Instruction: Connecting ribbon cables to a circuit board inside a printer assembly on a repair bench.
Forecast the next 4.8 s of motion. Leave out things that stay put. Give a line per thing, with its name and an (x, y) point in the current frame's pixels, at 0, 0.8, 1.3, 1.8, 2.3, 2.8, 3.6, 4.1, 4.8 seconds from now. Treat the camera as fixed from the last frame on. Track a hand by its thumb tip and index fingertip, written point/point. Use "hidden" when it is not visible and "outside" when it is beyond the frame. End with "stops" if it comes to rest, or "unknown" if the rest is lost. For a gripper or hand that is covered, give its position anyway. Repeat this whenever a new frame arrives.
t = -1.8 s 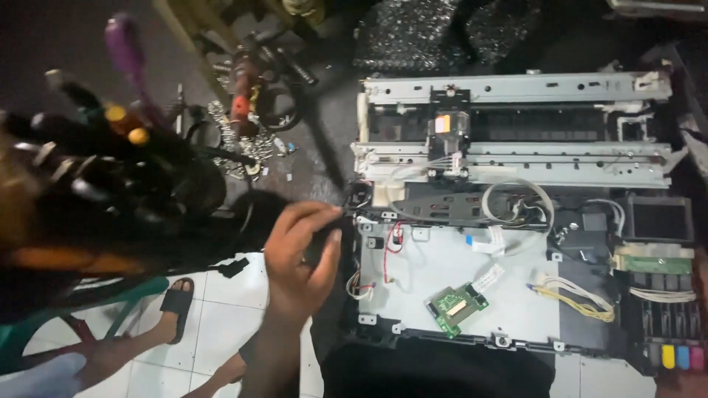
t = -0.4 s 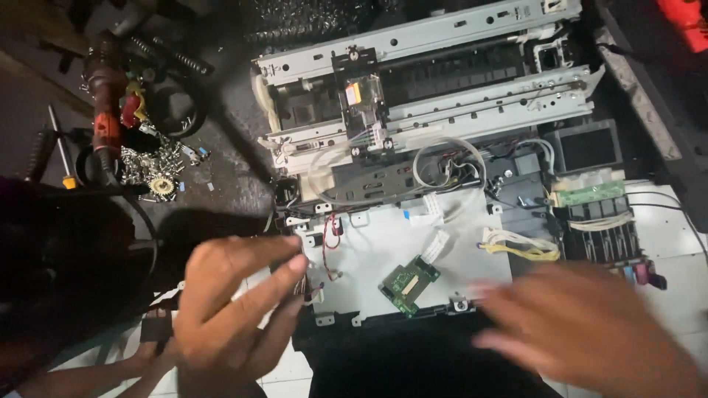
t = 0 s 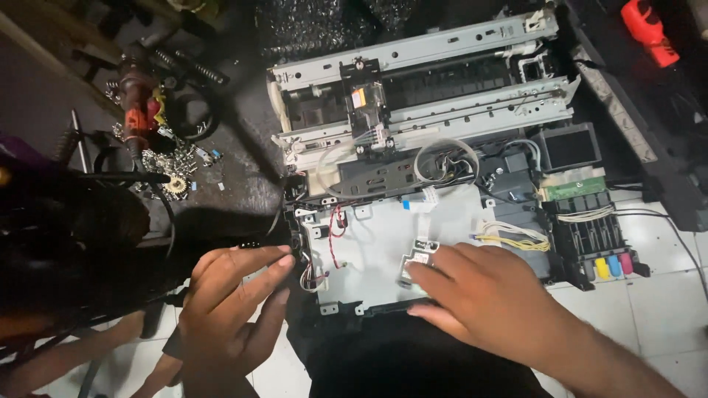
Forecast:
open printer chassis: (434, 175) (434, 175) (434, 175) (434, 175) (434, 175) (434, 175) (434, 175) (434, 175) (444, 194)
small green circuit board: (418, 263) (619, 103) (534, 46) (412, 86) (405, 110) (391, 106) (377, 96) stops
white flat ribbon cable: (424, 224) (469, 118) (425, 99) (373, 139) (386, 155) (394, 156) (384, 146) (361, 148) (361, 148)
left hand: (282, 281)/(292, 264) (357, 199)/(347, 132) (393, 145)/(392, 107) (337, 172)/(344, 136) (358, 178)/(362, 175) (373, 181)/(375, 178) (352, 161)/(352, 142) (234, 158)/(225, 109) (221, 81)/(276, 63)
right hand: (414, 315)/(419, 273) (595, 132)/(581, 79) (522, 76)/(512, 18) (417, 100)/(390, 81) (423, 111)/(387, 115) (403, 114)/(359, 80) (393, 110)/(364, 54) unknown

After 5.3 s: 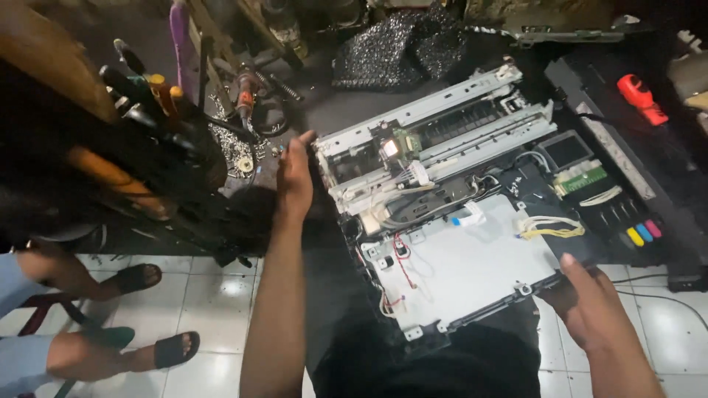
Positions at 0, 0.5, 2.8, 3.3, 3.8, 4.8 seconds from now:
open printer chassis: (459, 193) (453, 192) (497, 185) (494, 171) (451, 164) (485, 203)
left hand: (292, 144)/(313, 133) (291, 177)/(299, 157) unknown
right hand: (558, 243)/(552, 264) (561, 230)/(592, 248) (562, 291)/(589, 253) (560, 264)/(590, 230) (580, 286)/(584, 233) (564, 269)/(582, 237)

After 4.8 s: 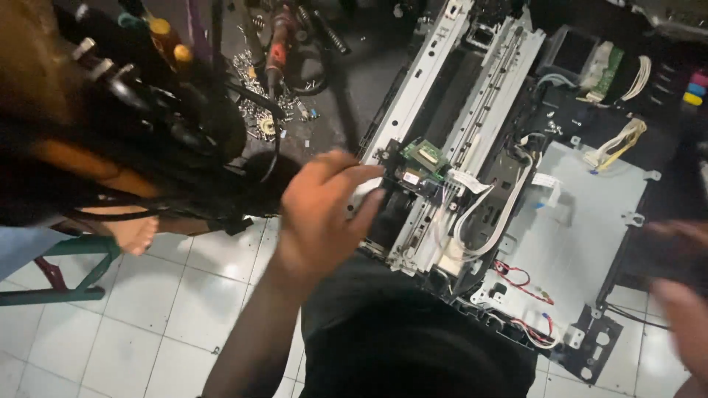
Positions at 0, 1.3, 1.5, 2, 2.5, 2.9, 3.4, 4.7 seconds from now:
small green circuit board: (425, 156) (420, 144) (417, 148) (406, 153) (401, 157) (404, 160) (409, 160) (410, 159)
left hand: (382, 189)/(377, 169) (405, 183)/(393, 173) (405, 188)/(390, 182) (392, 195)/(394, 173) (395, 202)/(393, 172) (394, 202)/(393, 169) (397, 189)/(399, 162) (365, 170)/(394, 156)
right hand: (644, 249)/(658, 203) (447, 155)/(452, 157) (443, 161)/(442, 161) (439, 174)/(420, 166) (448, 176)/(416, 169) (462, 209)/(419, 176) (443, 190)/(428, 169) (506, 265)/(489, 171)

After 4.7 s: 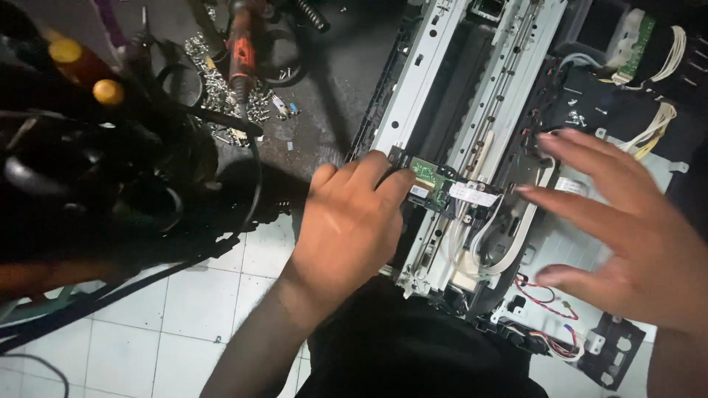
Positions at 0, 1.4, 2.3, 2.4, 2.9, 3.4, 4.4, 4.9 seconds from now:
white flat ribbon cable: (478, 197) (478, 197) (484, 198) (487, 200) (487, 198) (487, 201) (483, 185) (495, 191)
left hand: (373, 198)/(405, 181) (493, 262)/(471, 241) (510, 279)/(502, 254) (509, 279)/(504, 253) (508, 276)/(501, 255) (502, 273)/(495, 250) (475, 205)/(482, 183) (482, 207)/(470, 211)
right hand: (533, 291)/(519, 194) (555, 247)/(563, 225) (528, 193)/(519, 213) (524, 197)/(523, 215) (525, 188)/(526, 215) (513, 206)/(517, 213) (506, 188)/(524, 187) (505, 201)/(513, 197)

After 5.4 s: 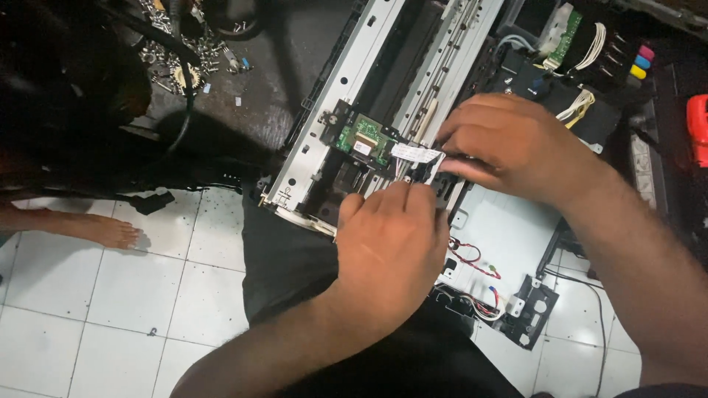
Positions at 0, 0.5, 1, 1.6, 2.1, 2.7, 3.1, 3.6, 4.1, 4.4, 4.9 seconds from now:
left hand: (432, 205)/(422, 219) (431, 218)/(420, 223) (431, 223)/(424, 209) (429, 219)/(415, 225) (442, 226)/(431, 229) (443, 220)/(430, 235) (442, 221)/(433, 235) (445, 230)/(430, 232) (445, 232)/(430, 200) (432, 223)/(430, 190) (418, 186)/(424, 203)
right hand: (436, 170)/(455, 155) (453, 154)/(458, 162) (447, 157)/(463, 164) (450, 146)/(448, 159) (440, 154)/(458, 163) (450, 143)/(460, 164) (437, 158)/(451, 163) (446, 159)/(446, 169) (437, 170)/(447, 166) (444, 176)/(439, 165) (447, 163)/(447, 161)

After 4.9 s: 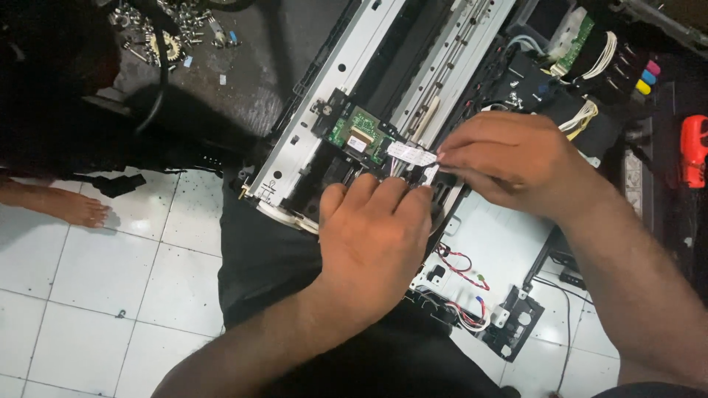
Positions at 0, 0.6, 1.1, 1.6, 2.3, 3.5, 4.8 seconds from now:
left hand: (412, 189)/(417, 208) (410, 183)/(414, 212) (423, 177)/(419, 201) (434, 177)/(426, 187) (418, 177)/(411, 178) (414, 179)/(414, 185) (428, 170)/(424, 164)
right hand: (445, 167)/(445, 164) (445, 158)/(445, 169) (441, 167)/(449, 157) (439, 161)/(444, 159) (445, 153)/(453, 159) (454, 147)/(455, 154) (445, 153)/(466, 160)

